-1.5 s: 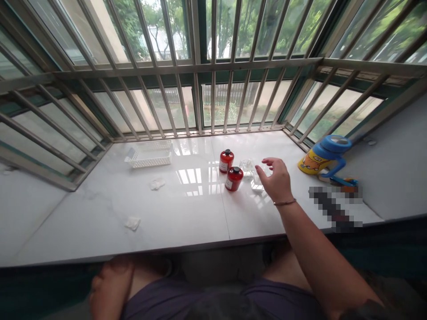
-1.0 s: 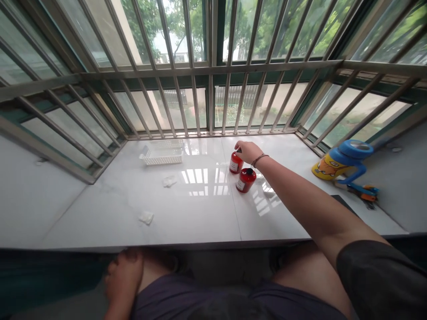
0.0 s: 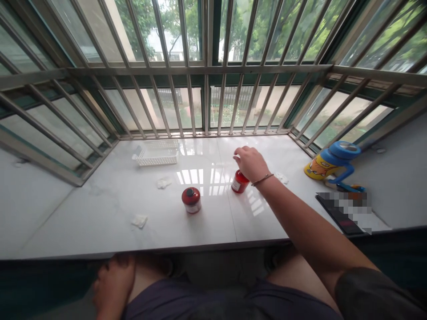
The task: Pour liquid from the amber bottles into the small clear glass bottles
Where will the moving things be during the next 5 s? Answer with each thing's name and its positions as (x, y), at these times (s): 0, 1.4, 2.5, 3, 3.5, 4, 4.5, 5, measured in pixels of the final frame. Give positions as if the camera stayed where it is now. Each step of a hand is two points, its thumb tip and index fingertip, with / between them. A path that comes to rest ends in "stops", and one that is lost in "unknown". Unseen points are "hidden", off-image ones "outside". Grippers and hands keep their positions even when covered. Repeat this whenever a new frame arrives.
amber bottle with white label: (240, 181) (240, 181) (236, 170) (233, 164) stops
square clear glass bottle: hidden (228, 209) (221, 209) (221, 209) (221, 209) (221, 209) (219, 209) (233, 225)
square clear glass bottle: (266, 187) (266, 187) (266, 187) (266, 187) (265, 185) (255, 171) stops
white bottle top with tube: hidden hidden (221, 202) (221, 202) (221, 202) (221, 202) (227, 210) (234, 219)
right hand: (234, 159)/(234, 159) (235, 200)/(230, 199) (240, 162)/(237, 157) (251, 163)/(257, 157) (270, 174)/(269, 173) (258, 161)/(258, 157) (221, 209)/(217, 201) (237, 223)/(237, 212)

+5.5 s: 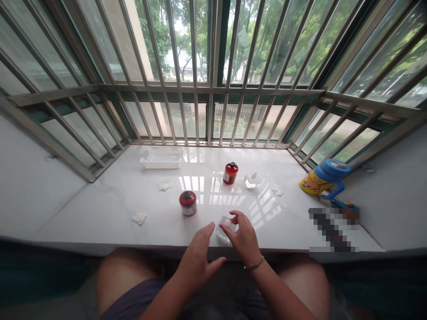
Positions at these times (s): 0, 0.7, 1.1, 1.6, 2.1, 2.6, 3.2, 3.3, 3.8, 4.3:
white bottle top with tube: (227, 223) (232, 220) (228, 224) (224, 228) (225, 230) (226, 228) (225, 229) (226, 229) (235, 227) (233, 227)
left hand: (220, 258)/(216, 227) (233, 243)/(233, 210) (231, 243)/(230, 215) (228, 243)/(226, 214) (227, 242)/(222, 214) (228, 241)/(222, 216) (227, 240)/(222, 216) (226, 240)/(222, 216) (229, 243)/(222, 217) (230, 244)/(223, 217)
right hand: (223, 224)/(229, 213) (225, 228)/(233, 214) (230, 230)/(232, 215) (230, 240)/(232, 222) (227, 242)/(233, 219) (222, 241)/(231, 220) (220, 237)/(232, 217) (222, 235)/(232, 217) (233, 233)/(244, 216) (232, 233)/(241, 218)

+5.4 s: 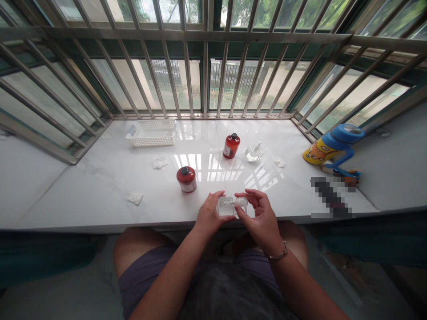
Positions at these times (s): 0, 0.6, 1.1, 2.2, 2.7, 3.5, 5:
amber bottle with white label: (187, 180) (187, 180) (187, 180) (187, 180) (191, 183) (211, 239) (210, 244)
square clear glass bottle: (225, 207) (226, 207) (225, 206) (226, 193) stops
white bottle top with tube: (240, 202) (274, 185) (286, 165) stops
small black screw cap: (185, 171) (185, 171) (185, 171) (185, 171) (190, 175) (220, 231) (218, 234)
left hand: (233, 217)/(225, 193) (233, 218)/(224, 193) (231, 218)/(224, 194) (211, 196)/(199, 182) (201, 187)/(188, 174) (214, 247)/(216, 224) (217, 266)/(212, 230)
right hand: (238, 206)/(248, 192) (271, 183)/(279, 177) (285, 165)/(290, 159) (262, 196)/(256, 193) (245, 221)/(244, 216) (224, 241)/(218, 220) (228, 246)/(216, 243)

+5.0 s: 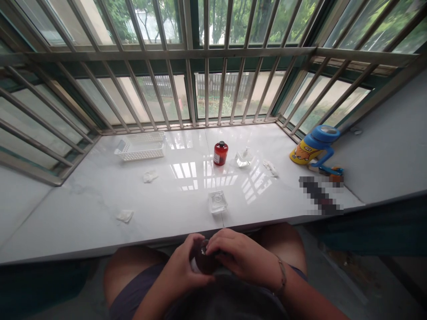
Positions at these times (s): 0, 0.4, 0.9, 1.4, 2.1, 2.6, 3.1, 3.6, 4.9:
amber bottle with white label: (204, 259) (196, 272) (198, 269) (197, 268) (197, 263) (192, 250) (188, 246) (177, 238) (189, 217)
small black screw cap: (208, 248) (202, 262) (205, 258) (202, 255) (219, 234) (254, 198) (258, 194) stops
left hand: (211, 282)/(205, 242) (199, 304)/(204, 257) (204, 297)/(207, 254) (201, 293)/(205, 252) (199, 289)/(203, 248) (197, 270)/(193, 235) (197, 261)/(188, 231) (190, 244)/(171, 225) (201, 228)/(180, 204)
right hand: (219, 259)/(206, 257) (214, 279)/(202, 274) (210, 270)/(203, 261) (212, 263)/(199, 263) (221, 241)/(214, 233) (249, 199)/(248, 197) (254, 194)/(254, 194) (257, 194)/(258, 193) (216, 215)/(222, 194)

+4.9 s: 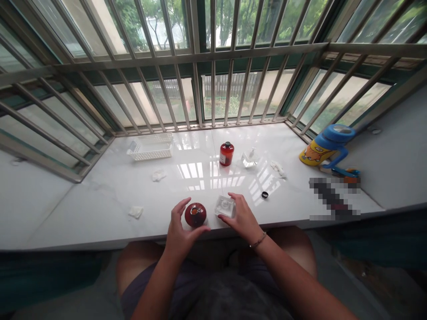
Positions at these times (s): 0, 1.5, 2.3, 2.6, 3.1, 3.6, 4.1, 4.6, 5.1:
amber bottle with white label: (195, 215) (196, 214) (196, 216) (196, 217) (195, 217) (194, 206) (196, 206) (197, 211) (197, 219)
left hand: (207, 226)/(186, 202) (204, 221)/(195, 200) (208, 220)/(194, 204) (208, 221)/(194, 204) (208, 222)/(194, 205) (196, 215)/(185, 195) (202, 209)/(195, 194) (210, 217)/(194, 200) (210, 223)/(195, 206)
right hand: (222, 214)/(227, 194) (220, 214)/(230, 196) (222, 226)/(224, 195) (221, 224)/(225, 195) (223, 223)/(227, 200) (221, 223)/(229, 203) (224, 224)/(227, 203) (223, 224)/(230, 205) (225, 219)/(234, 203)

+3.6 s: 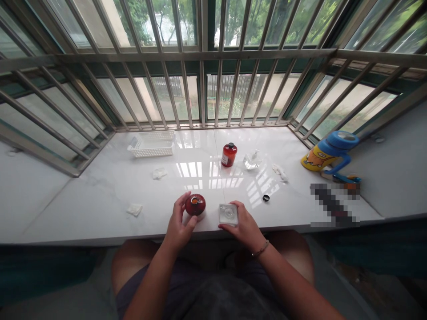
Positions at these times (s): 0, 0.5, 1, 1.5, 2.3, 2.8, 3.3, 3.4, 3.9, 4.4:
amber bottle with white label: (195, 206) (197, 206) (198, 212) (198, 219) (198, 219) (198, 219) (199, 220) (199, 219) (206, 222) (208, 225)
left hand: (197, 216)/(186, 194) (204, 210)/(196, 194) (211, 218)/(195, 201) (211, 224)/(196, 206) (210, 225)/(194, 206) (210, 225)/(194, 206) (210, 225)/(195, 207) (211, 225)/(195, 207) (210, 228)/(204, 208) (210, 233)/(208, 211)
right hand: (221, 225)/(230, 204) (224, 225)/(228, 204) (224, 225)/(231, 206) (225, 220)/(235, 205) (229, 228)/(228, 197) (221, 220)/(229, 195) (225, 223)/(232, 204) (225, 223)/(232, 204) (227, 225)/(233, 205) (230, 224)/(230, 206)

